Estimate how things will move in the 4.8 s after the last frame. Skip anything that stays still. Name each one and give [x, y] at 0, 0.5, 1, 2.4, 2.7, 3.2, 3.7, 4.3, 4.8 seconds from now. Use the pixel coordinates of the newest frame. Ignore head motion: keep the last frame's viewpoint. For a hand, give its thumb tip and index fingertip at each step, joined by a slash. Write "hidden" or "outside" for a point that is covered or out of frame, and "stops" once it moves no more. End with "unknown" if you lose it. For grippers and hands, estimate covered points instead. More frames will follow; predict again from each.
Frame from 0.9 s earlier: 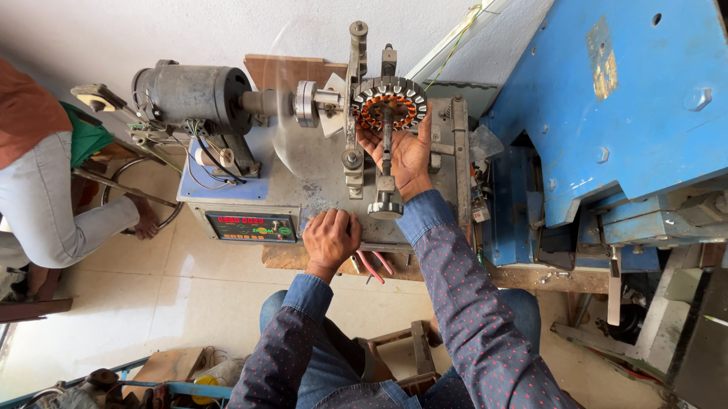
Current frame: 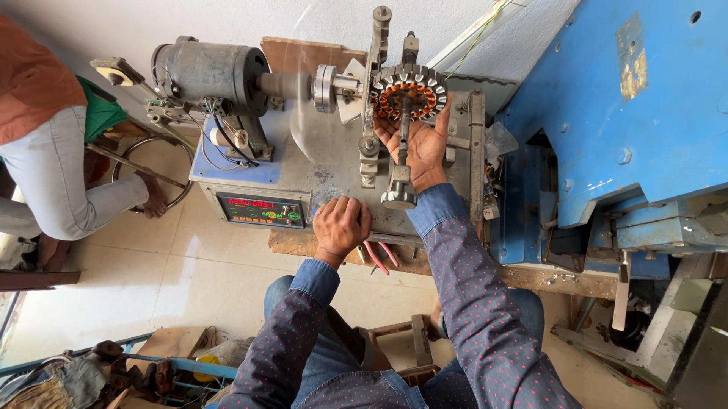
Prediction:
right hand: [454, 103]/[389, 99] [452, 103]/[389, 99] [452, 104]/[390, 99] [456, 102]/[386, 101] [455, 104]/[394, 102] [457, 100]/[400, 96] [459, 99]/[405, 101] [458, 103]/[395, 97] [459, 103]/[396, 97]

